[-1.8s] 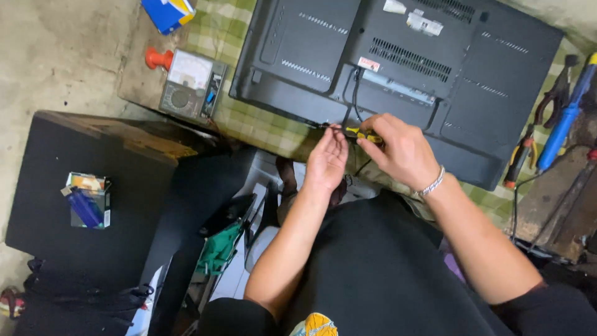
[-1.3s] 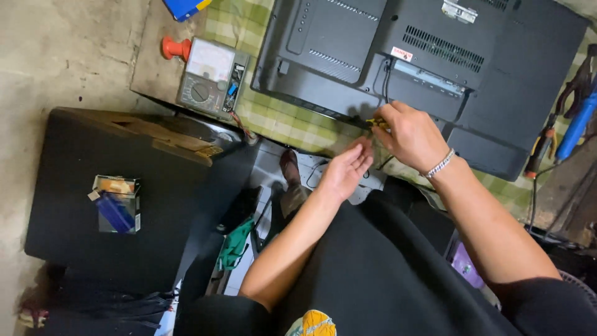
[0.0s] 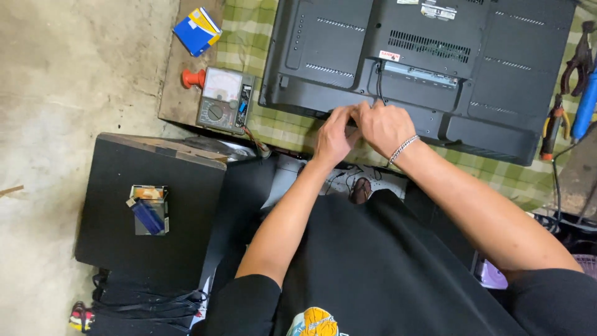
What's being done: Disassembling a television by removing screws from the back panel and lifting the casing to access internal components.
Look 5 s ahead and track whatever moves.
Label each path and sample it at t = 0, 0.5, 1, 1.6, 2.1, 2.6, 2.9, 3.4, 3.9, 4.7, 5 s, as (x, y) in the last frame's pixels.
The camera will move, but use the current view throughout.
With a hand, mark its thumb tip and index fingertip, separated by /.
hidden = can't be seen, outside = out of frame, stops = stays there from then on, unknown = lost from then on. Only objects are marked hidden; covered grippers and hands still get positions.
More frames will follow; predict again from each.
yellow and black screwdriver: hidden hidden hidden hidden hidden hidden hidden (394, 197) (404, 191) (447, 122) (491, 105)
left hand: (361, 129)/(356, 112) (357, 126)/(355, 125) (363, 129)/(360, 126) (326, 97)/(339, 115) (311, 83)/(329, 108) (303, 83)/(316, 103) (287, 76)/(275, 91) outside outside (338, 9)/(338, 9) (423, 91)/(422, 92)
right hand: (360, 121)/(369, 119) (359, 123)/(359, 121) (363, 120)/(366, 120) (356, 111)/(357, 111) (360, 116)/(365, 112) (354, 119)/(364, 109) (366, 128)/(374, 121) (398, 192)/(401, 184) (402, 196)/(408, 188) (449, 135)/(458, 124) (493, 120)/(501, 107)

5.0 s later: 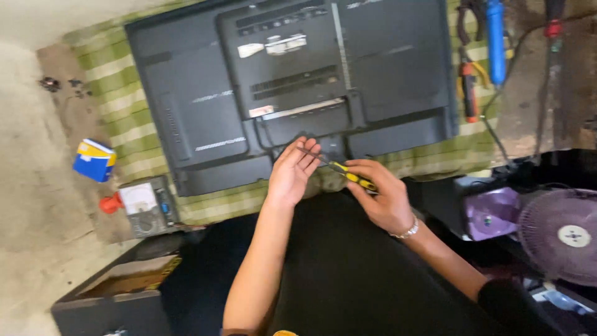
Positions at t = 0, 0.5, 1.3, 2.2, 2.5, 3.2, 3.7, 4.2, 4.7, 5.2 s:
yellow and black screwdriver: (340, 169) (434, 149) (542, 145) (522, 141) (518, 142) (507, 137) (512, 135) (515, 137) (505, 135) (500, 138)
left hand: (300, 143)/(303, 139) (361, 124)/(363, 123) (471, 126)/(474, 127) (481, 144)/(478, 143) (476, 142)/(476, 142) (486, 127)/(484, 141) (485, 143)/(479, 142) (450, 138)/(467, 95) (452, 142)/(464, 106) (446, 145)/(461, 111)
right hand: (348, 181)/(349, 169) (441, 161)/(441, 151) (544, 154)/(553, 146) (524, 149)/(528, 141) (517, 146)/(521, 137) (505, 138)/(516, 144) (511, 143)/(524, 135) (508, 140)/(518, 144) (506, 141)/(511, 135) (493, 144)/(499, 137)

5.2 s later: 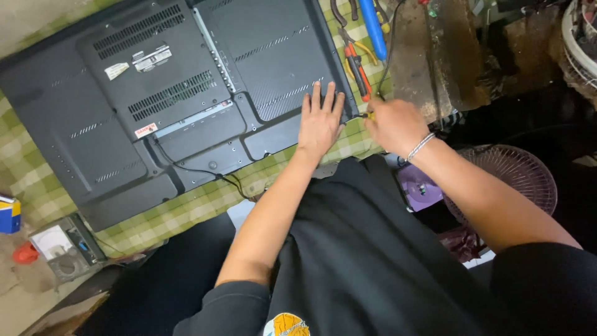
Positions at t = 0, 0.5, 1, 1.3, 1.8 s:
yellow and black screwdriver: (370, 116) (349, 124) (303, 121) (300, 153) (195, 202)
left hand: (339, 130)/(339, 95) (220, 170)/(210, 157) outside outside outside
right hand: (364, 124)/(371, 115) (349, 131)/(351, 117) (310, 134)/(312, 116) (304, 166)/(310, 146) (198, 219)/(206, 197)

